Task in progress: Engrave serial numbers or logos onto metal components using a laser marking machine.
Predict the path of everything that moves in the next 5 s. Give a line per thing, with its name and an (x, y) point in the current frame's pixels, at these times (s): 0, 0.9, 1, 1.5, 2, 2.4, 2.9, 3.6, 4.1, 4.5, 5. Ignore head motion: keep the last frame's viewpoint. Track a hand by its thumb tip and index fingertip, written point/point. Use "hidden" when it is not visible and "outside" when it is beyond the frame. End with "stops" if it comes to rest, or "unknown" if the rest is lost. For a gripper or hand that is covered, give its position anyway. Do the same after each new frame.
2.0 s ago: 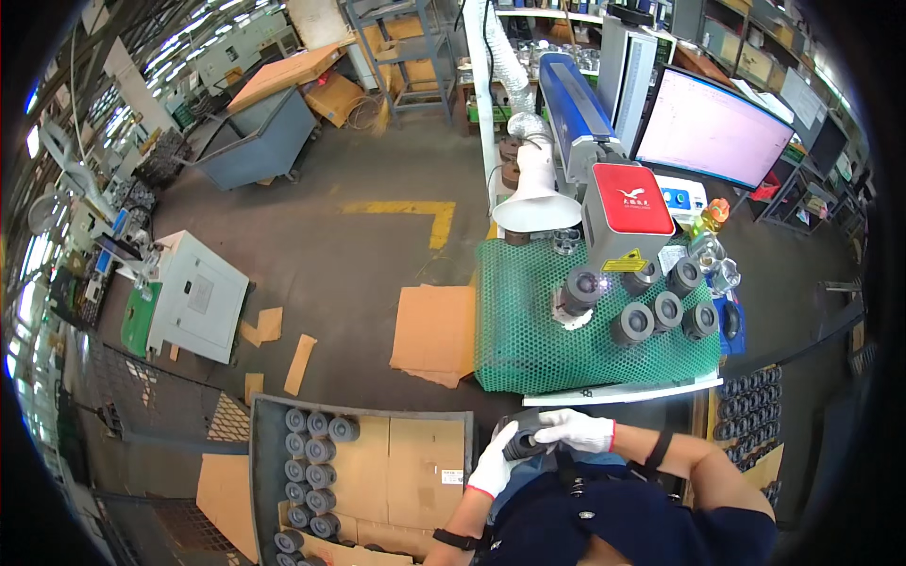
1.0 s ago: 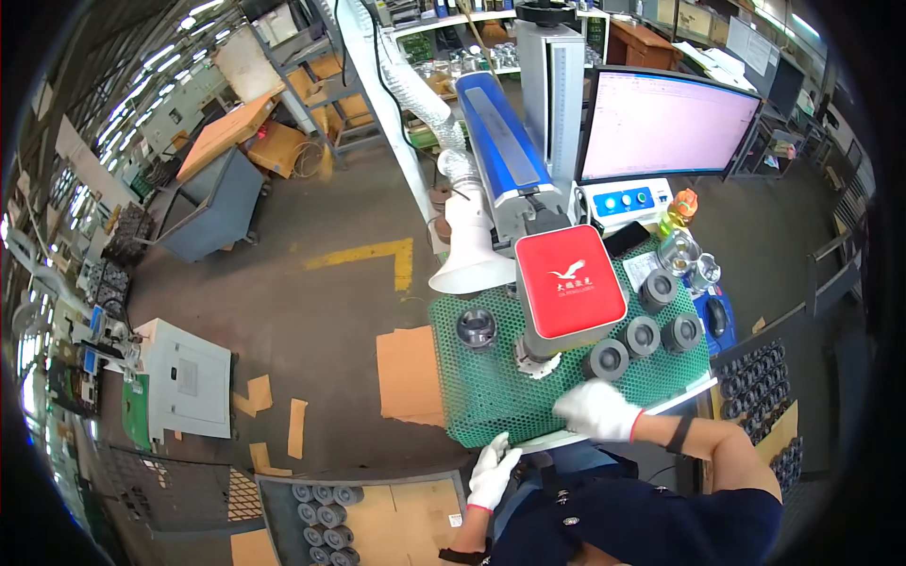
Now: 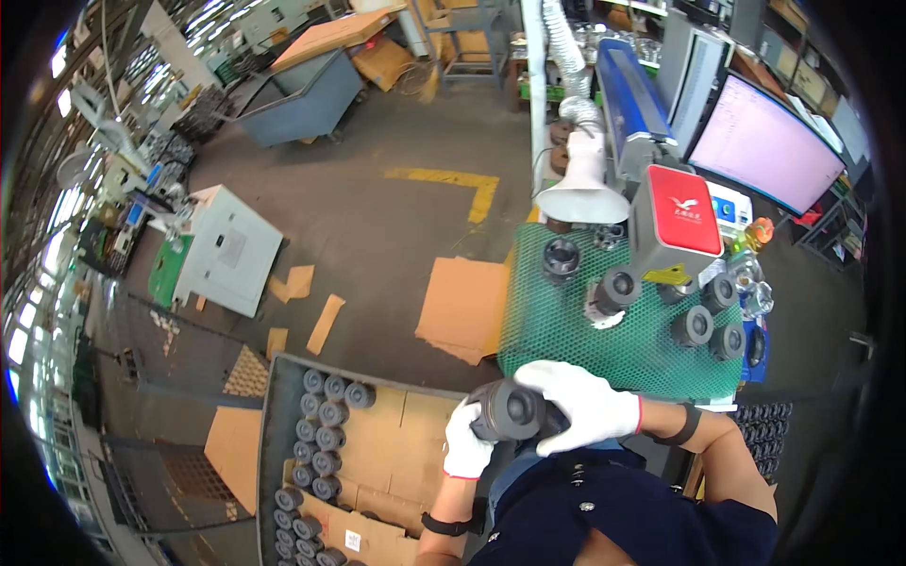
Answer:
dark gray metal piston: (614, 291) (600, 278) (580, 296) (468, 440) (489, 431) (522, 402) (556, 413) (552, 305) stops
dark gray metal piston: (507, 410) (660, 335) (644, 321) (608, 292) (607, 290) (613, 292) stops
dark gray metal piston: (692, 327) (692, 327) (692, 327) (692, 327) (692, 327) (692, 327) (692, 327) (692, 327) (692, 327) (679, 337) (530, 385)
left hand: (476, 404)/(494, 384) (610, 297)/(580, 263) (591, 315)/(557, 284) (473, 437)/(454, 424) (496, 432)/(472, 415) (542, 415)/(500, 368) (560, 416)/(531, 382) (493, 419)/(488, 407) (533, 392)/(528, 382) (579, 390)/(568, 370) (509, 378)/(520, 361)
right hand: (542, 445)/(519, 378) (658, 341)/(655, 324) (637, 330)/(642, 311) (607, 315)/(618, 265) (600, 285)/(613, 259) (619, 308)/(637, 275) (588, 427)/(569, 411) (544, 330)/(553, 323) (651, 347)/(658, 322) (667, 351)/(691, 315) (580, 396)/(551, 366)

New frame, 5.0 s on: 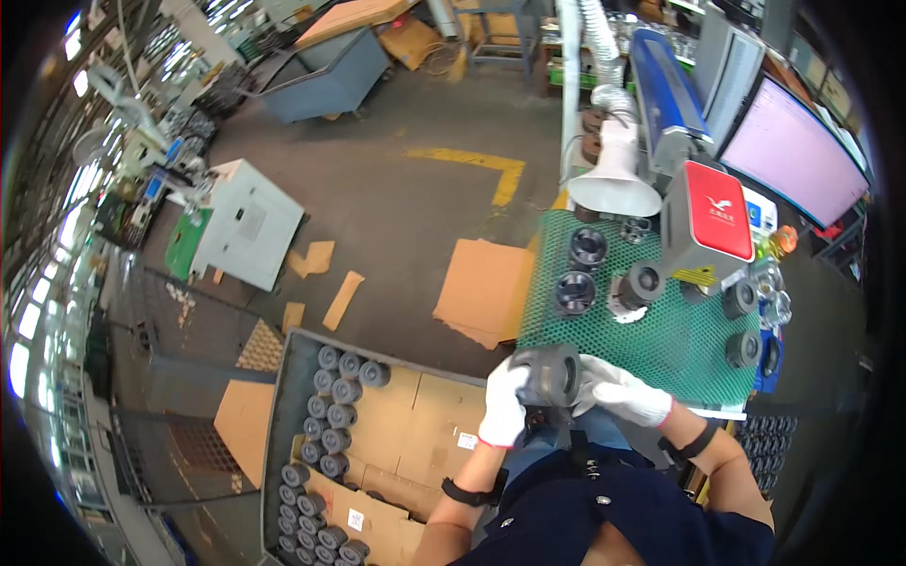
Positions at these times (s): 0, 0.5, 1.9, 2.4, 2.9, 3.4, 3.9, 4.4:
dark gray metal piston: (640, 286) (640, 286) (503, 430) (523, 391) (576, 411) (598, 378) (602, 325) (605, 328)
dark gray metal piston: (546, 376) (630, 370) (630, 283) (627, 285) (636, 286) stops
left hand: (525, 368)/(537, 352) (605, 373)/(590, 353) (510, 434)/(491, 413) (545, 410)/(507, 363) (574, 408)/(558, 384) (548, 402)/(537, 384) (547, 407)/(538, 394) (597, 381)/(588, 366)
right hand: (597, 392)/(569, 359) (634, 375)/(626, 350) (623, 289)/(631, 256) (620, 298)/(638, 259) (602, 425)/(588, 404) (589, 392)/(600, 378) (610, 364)/(609, 344) (689, 282)/(704, 266)

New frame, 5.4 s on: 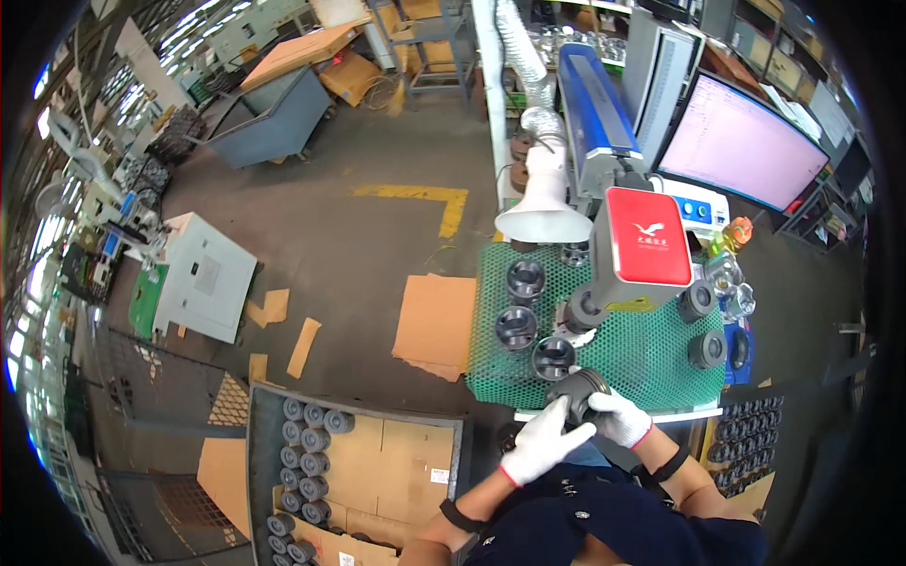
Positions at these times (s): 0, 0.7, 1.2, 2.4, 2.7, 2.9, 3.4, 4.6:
dark gray metal piston: (553, 358) (553, 358) (553, 358) (553, 358) (553, 358) (553, 358) (557, 356) (656, 509)
dark gray metal piston: (582, 310) (560, 305) (448, 447) (515, 426) (572, 433) (571, 422) (555, 407) (608, 528)
dark gray metal piston: (576, 395) (626, 346) (579, 310) (587, 309) stops
left hand: (589, 427)/(576, 404) (578, 325)/(544, 278) (454, 449)/(432, 428) (532, 437)/(486, 403) (561, 420)/(574, 417) (547, 401)/(572, 401) (539, 383)/(558, 382) (494, 317)/(505, 297)
right hand: (594, 398)/(572, 371) (617, 350)/(622, 323) (578, 336)/(583, 286) (580, 425)/(568, 405) (588, 434)/(577, 430) (573, 447)/(570, 435) (559, 396)/(552, 362) (623, 523)/(631, 513)

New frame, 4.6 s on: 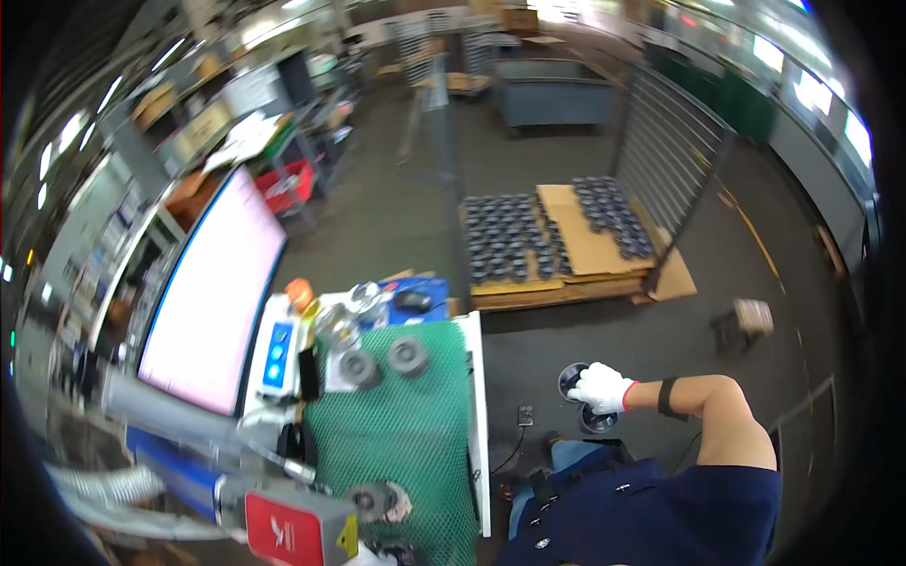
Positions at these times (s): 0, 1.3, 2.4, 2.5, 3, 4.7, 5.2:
dark gray metal piston: hidden (532, 320) (549, 273) (548, 259) (563, 209) (567, 188) (567, 188)
dark gray metal piston: (399, 553) (559, 334) (572, 283) (570, 270) (574, 216) (576, 197) (572, 197)
dark gray metal piston: (575, 382) (626, 255) (608, 240) stops
dark gray metal piston: (597, 416) (631, 279) (616, 264) (611, 266) (615, 254) stops
left hand: (392, 556)/(372, 544) (545, 345)/(533, 340) (557, 292)/(547, 285) (556, 279)/(548, 269) (565, 223)/(565, 217) (594, 332)/(581, 342) (629, 355)/(626, 351)
right hand: (592, 403)/(581, 397) (628, 271)/(622, 267) (617, 273)/(613, 270) (614, 275)/(610, 275) (621, 263)/(618, 258) (573, 212)/(572, 213) (624, 324)/(610, 338)

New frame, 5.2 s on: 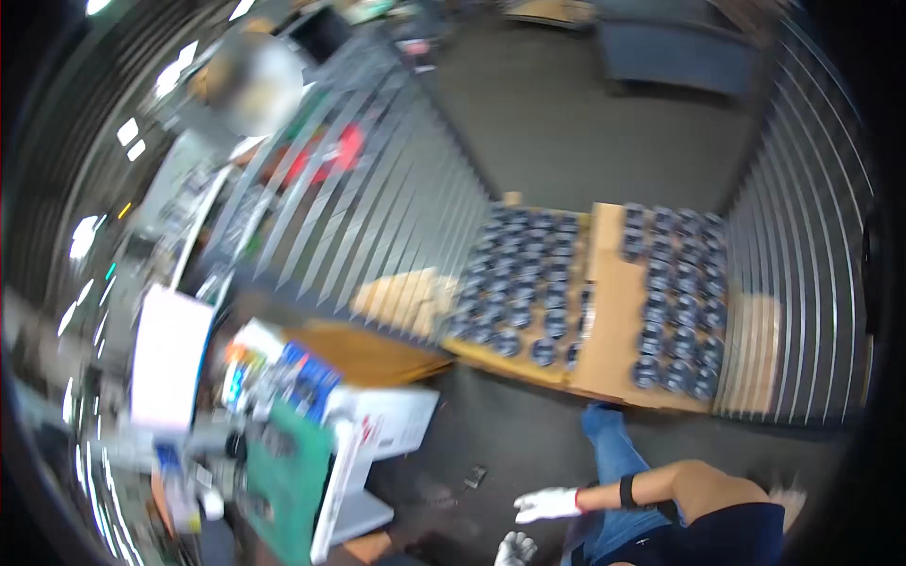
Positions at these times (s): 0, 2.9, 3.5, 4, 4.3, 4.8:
water bottle with orange lid: hidden (250, 352) (269, 348) (234, 370) (286, 457) (321, 562)
left hand: (504, 542)/(515, 532) (260, 367)/(252, 354) (272, 349)/(259, 338) (240, 379)/(223, 365) (260, 479)/(239, 457) outside
right hand: (517, 518)/(517, 506) (360, 421)/(367, 427) (380, 400)/(384, 408) (351, 413)/(361, 414) (335, 470)/(340, 460) (368, 559)/(353, 542)

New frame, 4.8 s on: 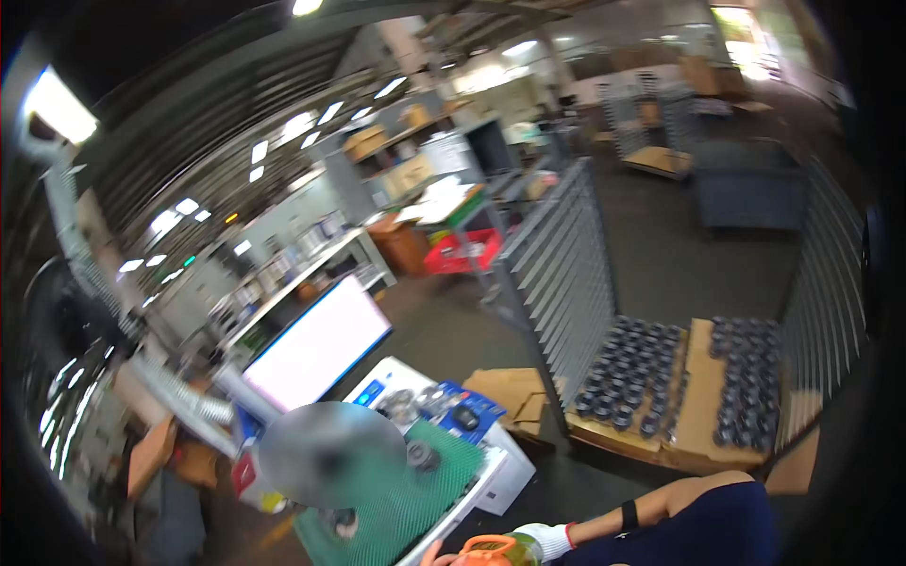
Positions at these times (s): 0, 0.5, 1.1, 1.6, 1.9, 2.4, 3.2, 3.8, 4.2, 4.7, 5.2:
water bottle with orange lid: (498, 553) (604, 528) outside outside outside outside outside outside outside outside outside
left hand: outside/(457, 554) (656, 511)/(599, 509) outside unknown
right hand: outside/(498, 554) outside outside outside outside outside outside outside outside outside outside

